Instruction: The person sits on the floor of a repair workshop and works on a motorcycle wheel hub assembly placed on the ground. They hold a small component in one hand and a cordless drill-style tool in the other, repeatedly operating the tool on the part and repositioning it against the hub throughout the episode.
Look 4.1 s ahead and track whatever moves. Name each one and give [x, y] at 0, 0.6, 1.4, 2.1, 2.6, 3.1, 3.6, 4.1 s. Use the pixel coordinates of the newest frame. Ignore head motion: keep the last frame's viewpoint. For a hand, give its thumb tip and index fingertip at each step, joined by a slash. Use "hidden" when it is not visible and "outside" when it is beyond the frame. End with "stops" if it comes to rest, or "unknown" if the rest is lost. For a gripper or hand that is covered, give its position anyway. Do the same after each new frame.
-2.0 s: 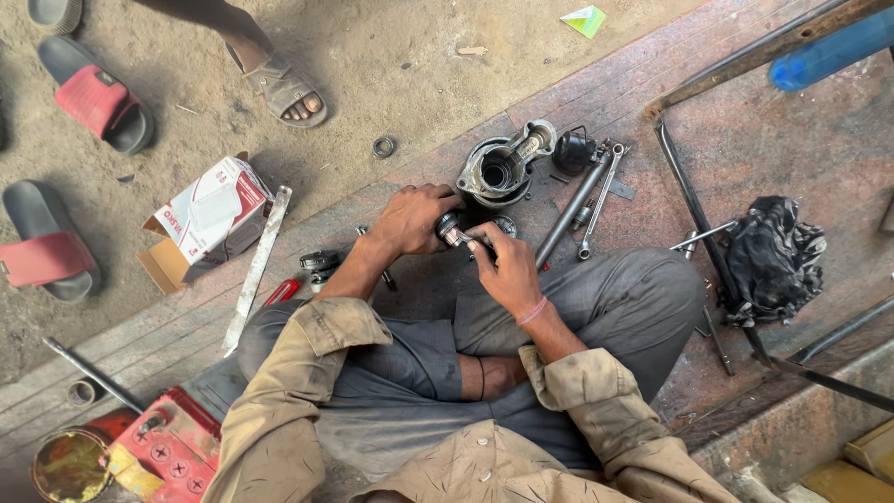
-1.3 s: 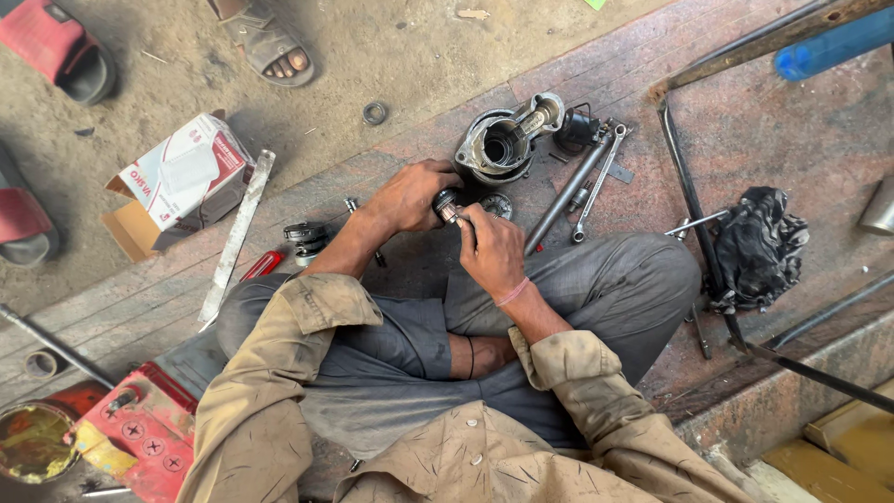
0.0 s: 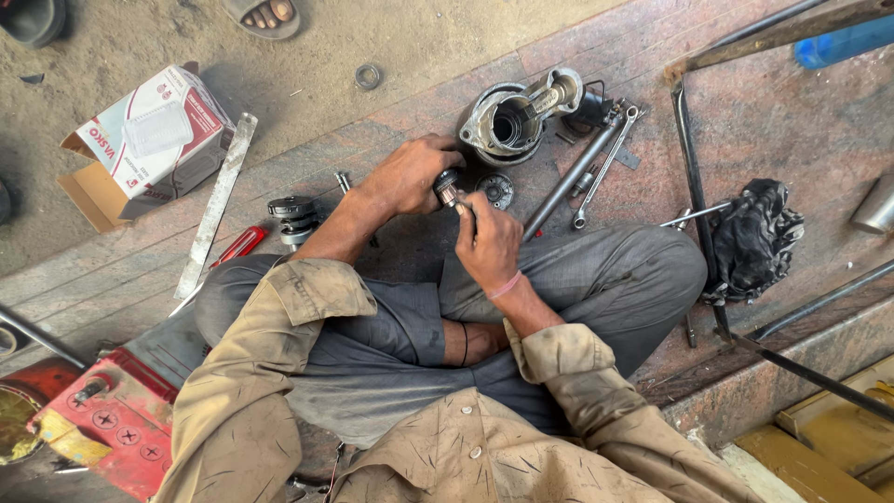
thin dark scraping blade: [468, 210] [470, 215] [473, 219] [471, 220] [470, 223] [481, 223] [476, 225] [465, 226]
left hand: [438, 192]/[459, 164] [436, 196]/[464, 168] [434, 196]/[462, 168] [435, 200]/[463, 173] [435, 200]/[463, 174] [437, 202]/[465, 174] [433, 210]/[463, 179] [440, 207]/[464, 180]

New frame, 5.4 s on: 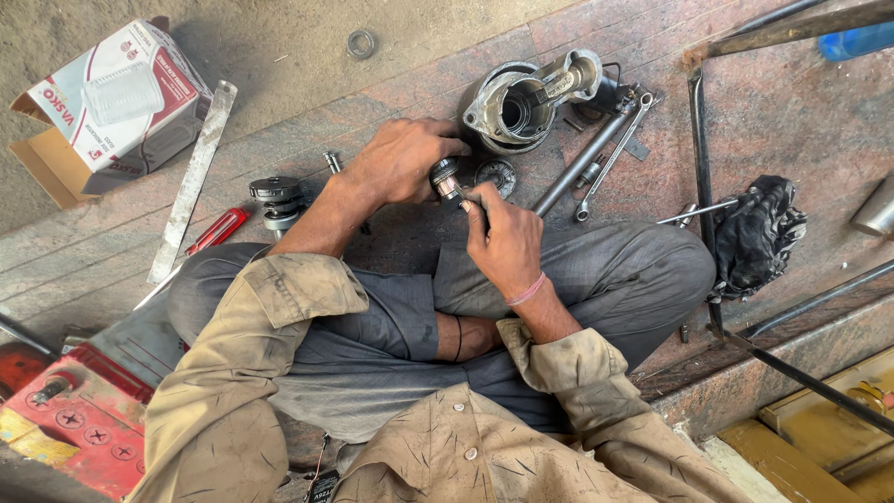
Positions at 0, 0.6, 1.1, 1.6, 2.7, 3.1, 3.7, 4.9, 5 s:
black motor armature with copper commutator: [444, 172] [443, 167] [445, 160] [448, 161] [445, 156] [443, 157] [443, 155] [438, 133] [438, 129]
thin dark scraping blade: [474, 200] [468, 194] [472, 187] [475, 194] [474, 189] [471, 188] [477, 181] [460, 162] [460, 159]
left hand: [430, 193]/[460, 151] [437, 197]/[459, 156] [442, 192]/[462, 152] [445, 194]/[465, 152] [443, 186]/[462, 144] [439, 180]/[462, 143] [439, 183]/[459, 146] [431, 148]/[446, 90] [434, 143]/[445, 94]
right hand: [466, 203]/[470, 195] [459, 191]/[463, 189] [462, 184]/[469, 171] [468, 190]/[477, 189] [466, 184]/[476, 185] [466, 186]/[473, 183] [467, 176]/[478, 181] [453, 160]/[463, 160] [453, 158]/[462, 157]

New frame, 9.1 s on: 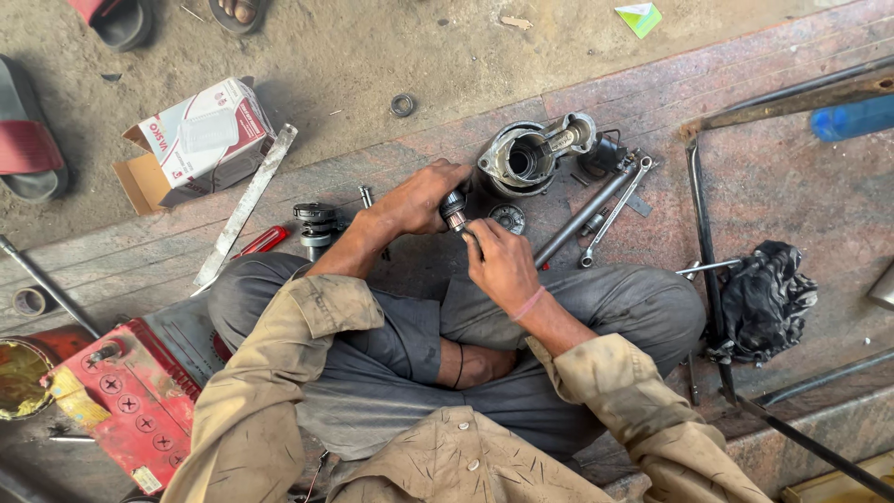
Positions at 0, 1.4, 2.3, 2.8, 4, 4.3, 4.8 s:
left hand: [449, 218]/[471, 169] [444, 219]/[469, 174] [444, 231]/[470, 181] [449, 217]/[463, 187] [447, 213]/[465, 181] [448, 215]/[464, 182] [449, 214]/[460, 186]

